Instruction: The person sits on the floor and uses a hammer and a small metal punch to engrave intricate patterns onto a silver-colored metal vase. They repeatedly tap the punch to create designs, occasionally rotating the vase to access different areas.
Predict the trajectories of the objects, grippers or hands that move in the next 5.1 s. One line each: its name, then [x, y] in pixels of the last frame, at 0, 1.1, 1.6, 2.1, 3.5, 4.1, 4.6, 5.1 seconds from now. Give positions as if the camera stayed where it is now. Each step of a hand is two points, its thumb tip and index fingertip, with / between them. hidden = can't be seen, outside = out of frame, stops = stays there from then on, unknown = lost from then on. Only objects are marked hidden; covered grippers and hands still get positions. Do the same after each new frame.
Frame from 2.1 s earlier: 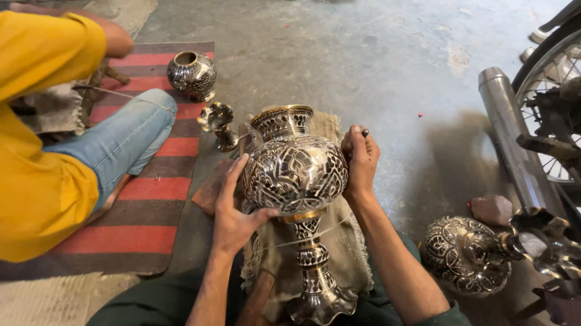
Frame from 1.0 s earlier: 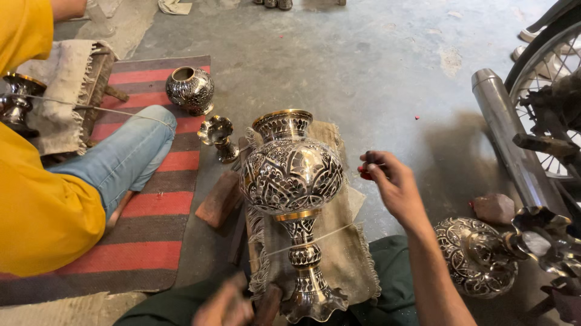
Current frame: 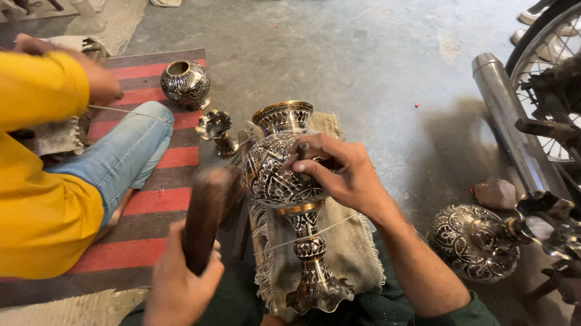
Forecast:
dark wooden mallet stick: [198, 243] [195, 184] [217, 160] [231, 145] [231, 144] [218, 151] [211, 184] [250, 170]
small metal punch with red band: [301, 154] [290, 154] [301, 152] [300, 152] [301, 150] [300, 152] [322, 159] [319, 162]
left hand: [217, 256]/[197, 224] [186, 209]/[190, 142] [199, 195]/[196, 125] [200, 181]/[214, 113] [202, 174]/[208, 112] [187, 169]/[213, 114] [196, 215]/[190, 151] [209, 201]/[222, 129]
right hand: [298, 166]/[292, 147] [294, 168]/[283, 149] [298, 160]/[294, 138] [298, 160]/[295, 139] [297, 158]/[291, 140] [299, 160]/[292, 147] [316, 163]/[315, 148] [312, 169]/[311, 149]

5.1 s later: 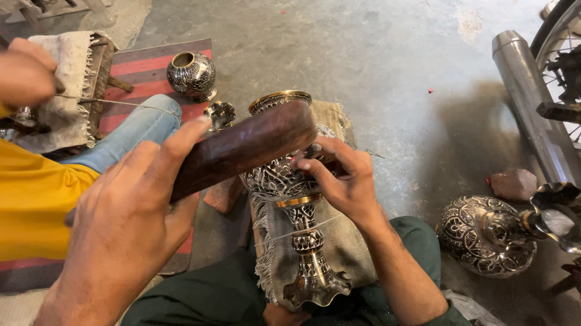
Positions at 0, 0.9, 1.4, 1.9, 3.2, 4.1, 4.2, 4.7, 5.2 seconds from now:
dark wooden mallet stick: [198, 167] [197, 170] [177, 163] [200, 155] [200, 146] [205, 188] [218, 183] [168, 179] [231, 176]
small metal punch with red band: [310, 154] [312, 151] hidden hidden hidden hidden hidden [325, 160] hidden
left hand: [193, 195]/[198, 122] [182, 196]/[194, 132] [190, 169]/[222, 108] [197, 172]/[215, 109] [197, 162]/[212, 103] [196, 204]/[228, 144] [202, 203]/[233, 134] [177, 187]/[215, 133] [221, 194]/[237, 124]
right hand: [303, 161]/[301, 140] [303, 159]/[300, 141] [301, 160]/[301, 152] [303, 158]/[301, 147] [304, 159]/[301, 152] [319, 171]/[324, 159] [320, 170]/[324, 167] [320, 164]/[322, 149] [318, 166]/[320, 166]

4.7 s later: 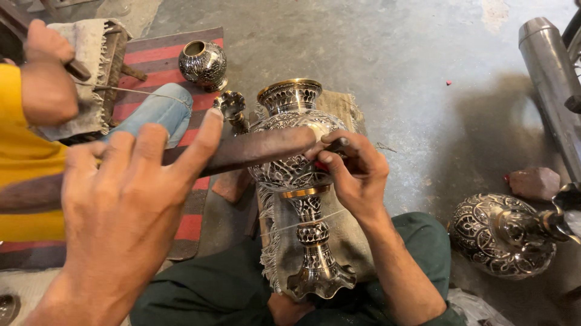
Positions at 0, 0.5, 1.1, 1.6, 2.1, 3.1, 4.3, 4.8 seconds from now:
dark wooden mallet stick: [168, 163] [231, 162] [198, 159] [233, 156] [232, 149] [187, 187] [205, 278] [205, 278]
small metal punch with red band: [330, 149] hidden hidden hidden hidden [366, 136] [371, 155] [365, 135]
left hand: [176, 172]/[214, 117] [219, 180]/[235, 106] [223, 160]/[251, 105] [226, 166]/[242, 108] [211, 155]/[240, 110] [180, 218]/[178, 162] [297, 245]/[300, 220] [238, 131]/[241, 115]
right hand: [326, 154]/[328, 138] [324, 157]/[326, 157] [325, 160]/[329, 154] [330, 160]/[330, 161] [323, 158]/[323, 157] [366, 134]/[367, 122] [362, 147]/[362, 163] [344, 96]/[337, 112]

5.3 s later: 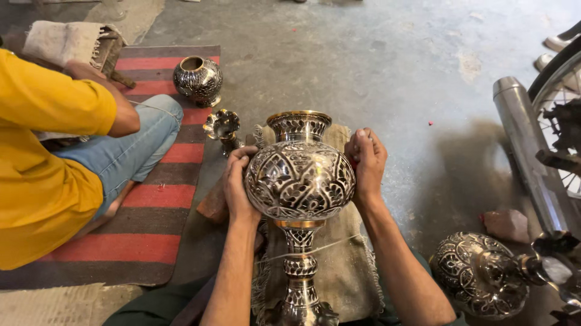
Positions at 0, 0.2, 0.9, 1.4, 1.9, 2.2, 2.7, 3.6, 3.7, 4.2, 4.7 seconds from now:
dark wooden mallet stick: [194, 308] [194, 308] [219, 283] [212, 282] [206, 271] [201, 259] [192, 255] [198, 243] [200, 240] [198, 233] [205, 226]
small metal punch with red band: [361, 139] [351, 135] [364, 159] [293, 173] [290, 182] [285, 182] [287, 180] [290, 178] [290, 178] hidden hidden
left hand: [243, 158]/[254, 150] [246, 153]/[256, 148] [228, 301]/[216, 287] [240, 296]/[223, 271] [226, 280]/[194, 248] [215, 262]/[190, 222] [201, 249]/[190, 204] [197, 234]/[195, 188] [200, 233]/[190, 187] [202, 231]/[195, 183] [211, 225]/[193, 179]
right hand: [359, 125]/[360, 146] [349, 117]/[347, 135] [367, 162]/[357, 151] [296, 189]/[294, 178] [296, 192]/[282, 172] [291, 194]/[277, 171] [294, 195]/[280, 178] [292, 193]/[283, 180] [294, 191]/[284, 174] stops

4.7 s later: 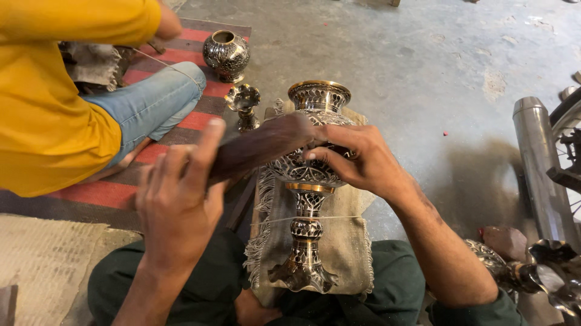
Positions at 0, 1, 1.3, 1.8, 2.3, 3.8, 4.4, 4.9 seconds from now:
dark wooden mallet stick: [231, 159] [226, 157] [221, 161] [245, 137] [222, 141] [239, 125] [222, 115] [222, 129]
small metal punch with red band: hidden [311, 145] [329, 135] [328, 141] [327, 133] [316, 136] stops
left hand: [226, 178]/[220, 125] [211, 173]/[224, 123] [217, 190]/[208, 128] [220, 159]/[239, 93] [209, 171]/[220, 106] [225, 147]/[228, 84] [224, 145]/[234, 85] [215, 149]/[232, 90]
right hand: [311, 156]/[303, 140] [312, 157]/[302, 142] [326, 143]/[320, 124] [322, 151]/[320, 133] [322, 141]/[317, 118] [318, 145]/[310, 123] [318, 145]/[310, 126] [316, 144]/[307, 131]

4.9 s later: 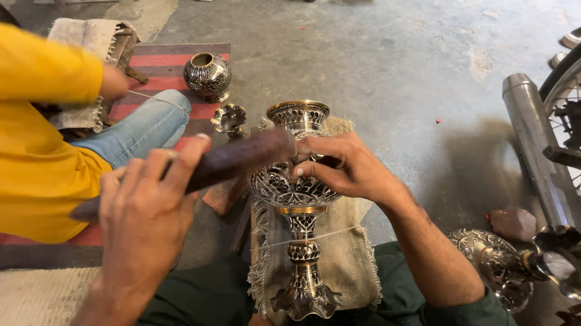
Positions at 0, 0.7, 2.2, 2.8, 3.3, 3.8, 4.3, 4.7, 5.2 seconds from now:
dark wooden mallet stick: [195, 174] [195, 172] [210, 121] [202, 141] [214, 123] [220, 142] [202, 140] [207, 138] [226, 128]
small metal punch with red band: [295, 159] [313, 152] [309, 155] [308, 154] [308, 151] [307, 150] [308, 153] [324, 147] [324, 149]
left hand: [194, 192]/[198, 137] [197, 196]/[185, 139] [209, 163]/[202, 88] [199, 154]/[216, 103] [203, 160]/[220, 100] [210, 161]/[210, 98] [201, 149]/[223, 107] [196, 172]/[199, 114] [216, 162]/[227, 93]
right hand: [294, 171]/[283, 159] [309, 158]/[302, 143] [306, 163]/[303, 142] [306, 160]/[302, 153] [307, 160]/[301, 142] [307, 160]/[301, 144] [306, 162]/[299, 154] [320, 150]/[314, 133] [321, 155]/[316, 138]

